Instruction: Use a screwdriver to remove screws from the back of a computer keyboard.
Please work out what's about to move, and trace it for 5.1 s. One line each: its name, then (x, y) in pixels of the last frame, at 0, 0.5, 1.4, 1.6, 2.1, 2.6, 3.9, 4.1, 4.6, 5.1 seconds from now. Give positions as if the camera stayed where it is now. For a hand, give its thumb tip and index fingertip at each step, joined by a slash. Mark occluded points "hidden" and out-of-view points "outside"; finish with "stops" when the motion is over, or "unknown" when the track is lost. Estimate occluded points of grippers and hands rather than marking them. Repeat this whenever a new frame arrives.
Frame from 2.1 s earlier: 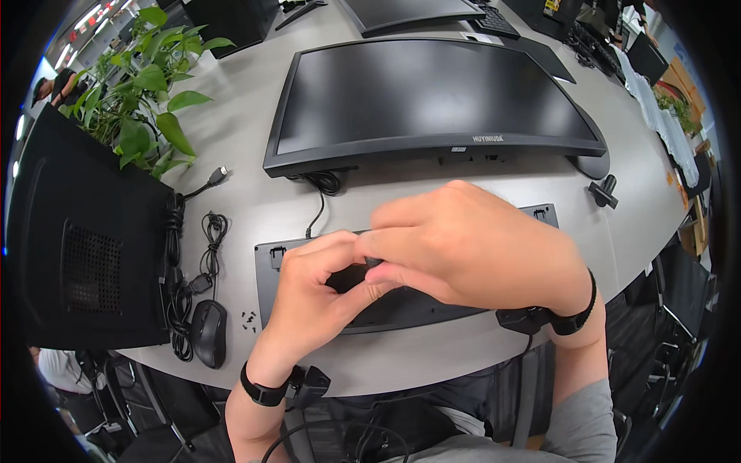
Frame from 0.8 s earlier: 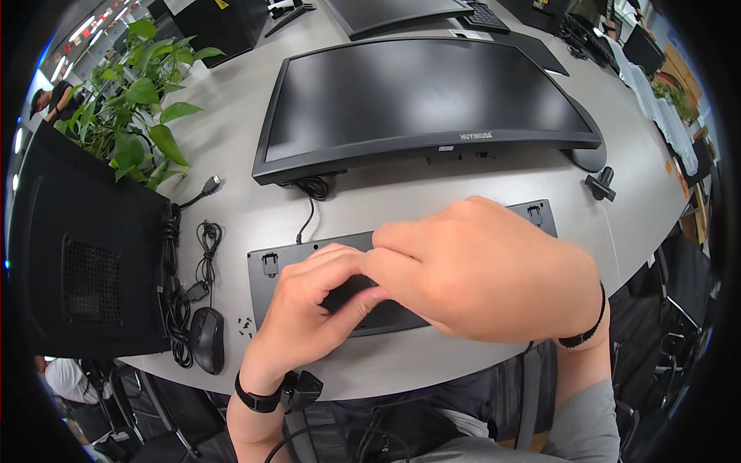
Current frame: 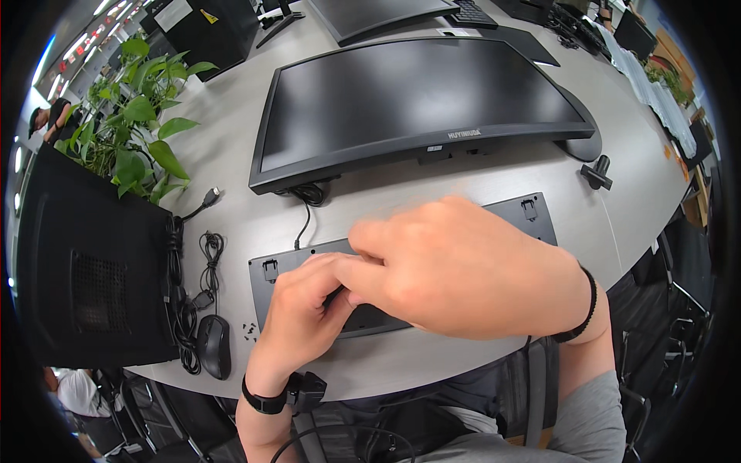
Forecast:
black-handled screwdriver: hidden hidden hidden hidden hidden hidden (433, 258) (435, 260) (431, 265) (367, 372)
left hand: (370, 298)/(366, 271) (365, 299)/(362, 276) (370, 289)/(360, 266) (368, 291)/(356, 269) (372, 296)/(359, 277) (375, 294)/(369, 263) (249, 338)/(244, 335) (247, 339)/(243, 334) (236, 332)/(237, 328) (305, 340)/(297, 327)
right hand: (369, 300)/(395, 271) (360, 293)/(385, 273) (362, 290)/(395, 266) (351, 288)/(376, 264) (383, 294)/(398, 281) (380, 306)/(375, 283) (441, 278)/(448, 250) (444, 279)/(452, 252) (440, 284)/(451, 257) (379, 387)/(368, 361)

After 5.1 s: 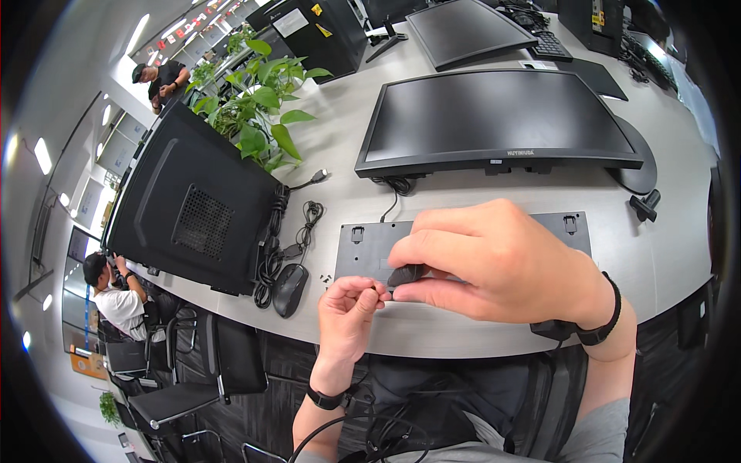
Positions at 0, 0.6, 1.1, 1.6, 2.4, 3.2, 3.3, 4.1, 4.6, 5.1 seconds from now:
black-handled screwdriver: (404, 277) (394, 286) (393, 288) (377, 284) (331, 233) hidden hidden hidden hidden hidden
left hand: (368, 290)/(365, 279) (365, 298)/(369, 290) (363, 295)/(370, 288) (360, 285)/(367, 281) (348, 261)/(351, 254) (357, 265)/(355, 257) (358, 265)/(356, 258) (351, 270)/(355, 262) (353, 255)/(344, 242) (354, 250)/(345, 239)
right hand: (409, 298)/(406, 263) (395, 311)/(391, 272) (402, 307)/(394, 276) (392, 294)/(382, 278) (335, 246)/(327, 223) (348, 252)/(335, 239) (348, 252)/(335, 238) (350, 257)/(345, 247) (350, 252)/(349, 241) (351, 246)/(342, 235)

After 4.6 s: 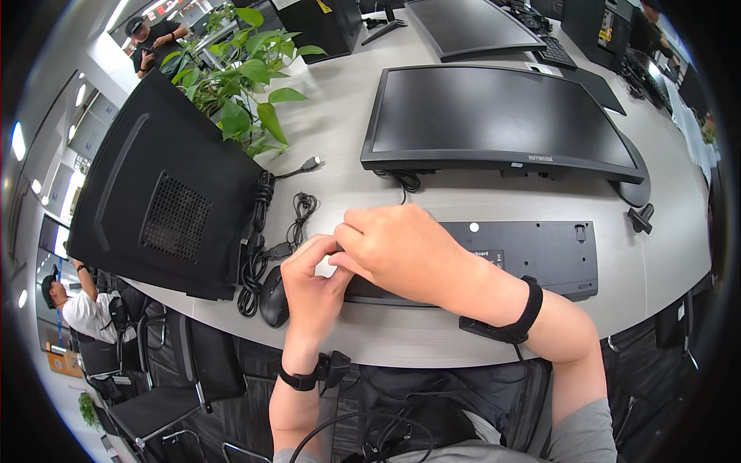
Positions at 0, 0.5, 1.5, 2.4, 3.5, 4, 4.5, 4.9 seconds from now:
left hand: (356, 257)/(345, 243) (357, 253)/(346, 240) (358, 256)/(344, 239) (340, 254)/(326, 247) (338, 251)/(328, 241) (327, 254)/(322, 248) (332, 252)/(319, 234) (333, 253)/(319, 246)
right hand: (358, 257)/(357, 244) (360, 249)/(350, 237) (339, 258)/(345, 246) (324, 259)/(335, 241) (323, 259)/(329, 244) (332, 265)/(328, 253) (331, 254)/(328, 242) (318, 259)/(327, 242)

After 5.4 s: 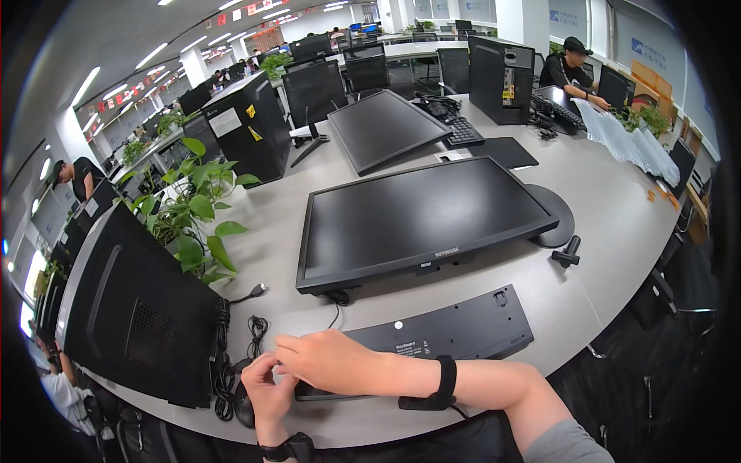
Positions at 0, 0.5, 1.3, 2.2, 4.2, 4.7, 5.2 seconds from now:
black-handled screwdriver: hidden hidden (291, 354) (293, 352) (288, 382) (281, 388) (274, 387)
left hand: (298, 368)/(288, 359) (300, 368)/(293, 356) (305, 364)/(299, 353) (291, 399)/(284, 394) (294, 395)/(295, 391) (302, 395)/(296, 390) (300, 392)/(296, 391)
right hand: (282, 372)/(293, 358) (285, 369)/(294, 355) (287, 366)/(299, 349) (283, 364)/(299, 347) (293, 392)/(284, 377) (301, 394)/(280, 384) (299, 389)/(276, 381)

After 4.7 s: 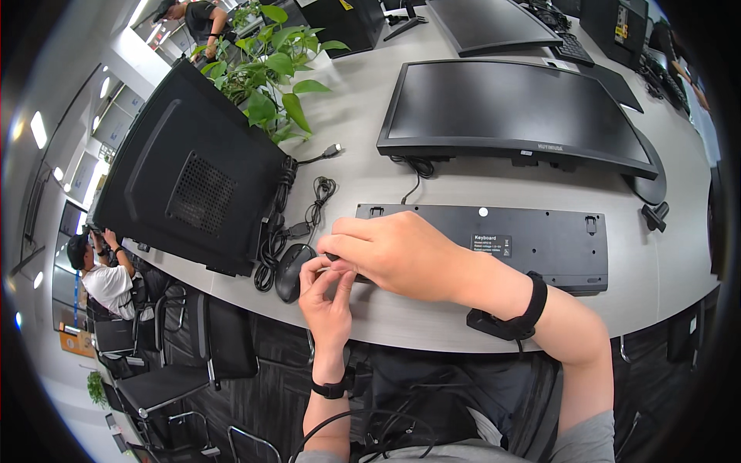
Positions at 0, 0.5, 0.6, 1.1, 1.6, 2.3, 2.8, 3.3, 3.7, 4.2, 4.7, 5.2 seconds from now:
left hand: (354, 274)/(348, 267) (352, 270)/(348, 269) (352, 268)/(348, 268) (344, 267)/(334, 255) (349, 266)/(346, 264) (347, 268)/(345, 277) (345, 271)/(347, 279) (349, 270)/(344, 261) (349, 268)/(347, 259) (344, 269)/(346, 274) (357, 283)/(342, 262) (358, 280)/(341, 263)
right hand: (354, 269)/(333, 251) (352, 264)/(328, 248) (348, 265)/(336, 249) (336, 262)/(333, 245) (343, 267)/(335, 254) (325, 260)/(329, 248) (328, 259)/(331, 244) (339, 258)/(335, 247) (336, 261)/(332, 247) (342, 264)/(336, 253) (353, 260)/(349, 252) (350, 263)/(350, 255)

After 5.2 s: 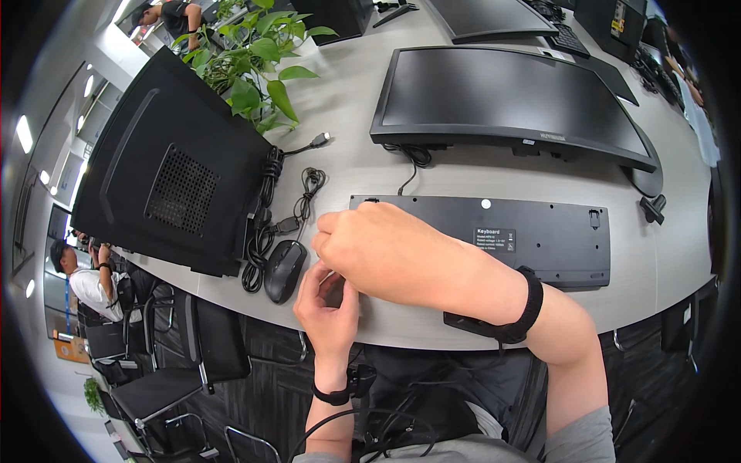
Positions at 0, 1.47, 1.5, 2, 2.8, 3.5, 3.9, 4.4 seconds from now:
black-handled screwdriver: hidden (365, 188) (365, 188) (364, 216) (424, 247) (411, 261) (407, 266) (407, 260)
left hand: (352, 277)/(334, 259) (316, 265)/(318, 255) (316, 266)/(318, 257) (362, 273)/(356, 264) (386, 284)/(378, 275) (376, 281)/(376, 272) (380, 279)/(381, 272) (393, 275)/(392, 269)
right hand: (346, 262)/(345, 253) (365, 207)/(370, 183) (366, 207)/(371, 183) (364, 237)/(367, 209) (424, 266)/(428, 239) (419, 277)/(417, 250) (418, 281)/(410, 251) (431, 273)/(425, 254)

